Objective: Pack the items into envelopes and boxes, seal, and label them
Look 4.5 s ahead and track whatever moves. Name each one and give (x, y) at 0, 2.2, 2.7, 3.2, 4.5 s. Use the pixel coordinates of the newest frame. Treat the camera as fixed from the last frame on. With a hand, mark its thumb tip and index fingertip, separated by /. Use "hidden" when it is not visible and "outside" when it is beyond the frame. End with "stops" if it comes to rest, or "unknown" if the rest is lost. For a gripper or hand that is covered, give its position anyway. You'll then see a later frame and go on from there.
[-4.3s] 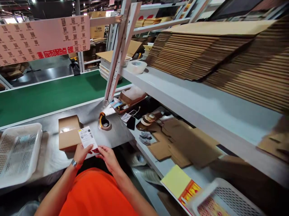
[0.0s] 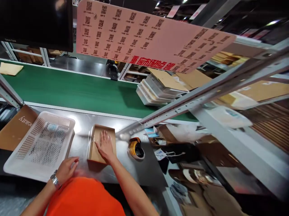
small sealed cardboard box: (102, 145) (83, 92) stops
white perforated plastic basket: (42, 145) (133, 170) outside outside hidden
long brown folding carton: (17, 127) (17, 127) hidden hidden (62, 123)
left hand: (77, 162)/(81, 159) (102, 174)/(104, 151) outside/(123, 202) outside/(114, 209) (44, 133)/(43, 132)
right hand: (95, 143)/(99, 134) (128, 188)/(121, 182) outside outside unknown

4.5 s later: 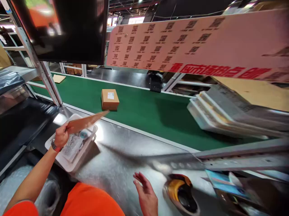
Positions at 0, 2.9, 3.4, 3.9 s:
long brown folding carton: (86, 122) (132, 175) (132, 181) (132, 187)
orange tape dispenser: (182, 194) (182, 194) (188, 198) (148, 188)
left hand: (71, 127)/(70, 126) (124, 164)/(116, 155) unknown

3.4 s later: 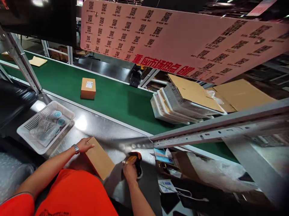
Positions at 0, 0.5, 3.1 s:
orange tape dispenser: (134, 164) (105, 158) (122, 195)
right hand: (123, 158)/(130, 156) (116, 157)/(111, 154) (126, 209)/(120, 195)

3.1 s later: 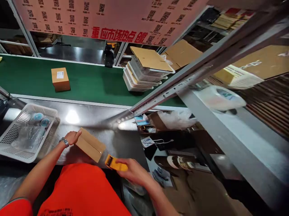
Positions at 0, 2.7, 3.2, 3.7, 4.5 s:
long brown folding carton: (90, 146) (106, 130) stops
orange tape dispenser: (116, 164) (116, 142) stops
clear bubble wrap pouch: (28, 137) (38, 144) (30, 143) (30, 144) (40, 130)
left hand: (81, 131)/(78, 140) (35, 145)/(36, 149) (19, 147)/(22, 147) (24, 137)/(30, 139) (48, 138)/(50, 136)
right hand: (120, 173)/(115, 165) (85, 136)/(83, 132) unknown

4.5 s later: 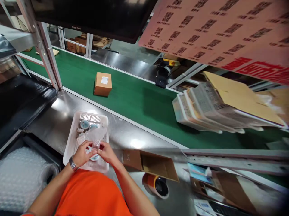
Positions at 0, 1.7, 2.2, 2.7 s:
clear bubble wrap pouch: (94, 139) (71, 130) (72, 137) (79, 137)
round blue-lidded container: (94, 157) (92, 137) hidden hidden
left hand: (94, 148)/(93, 145) (63, 134)/(66, 139) (66, 139)/(66, 145) (78, 136)/(76, 137)

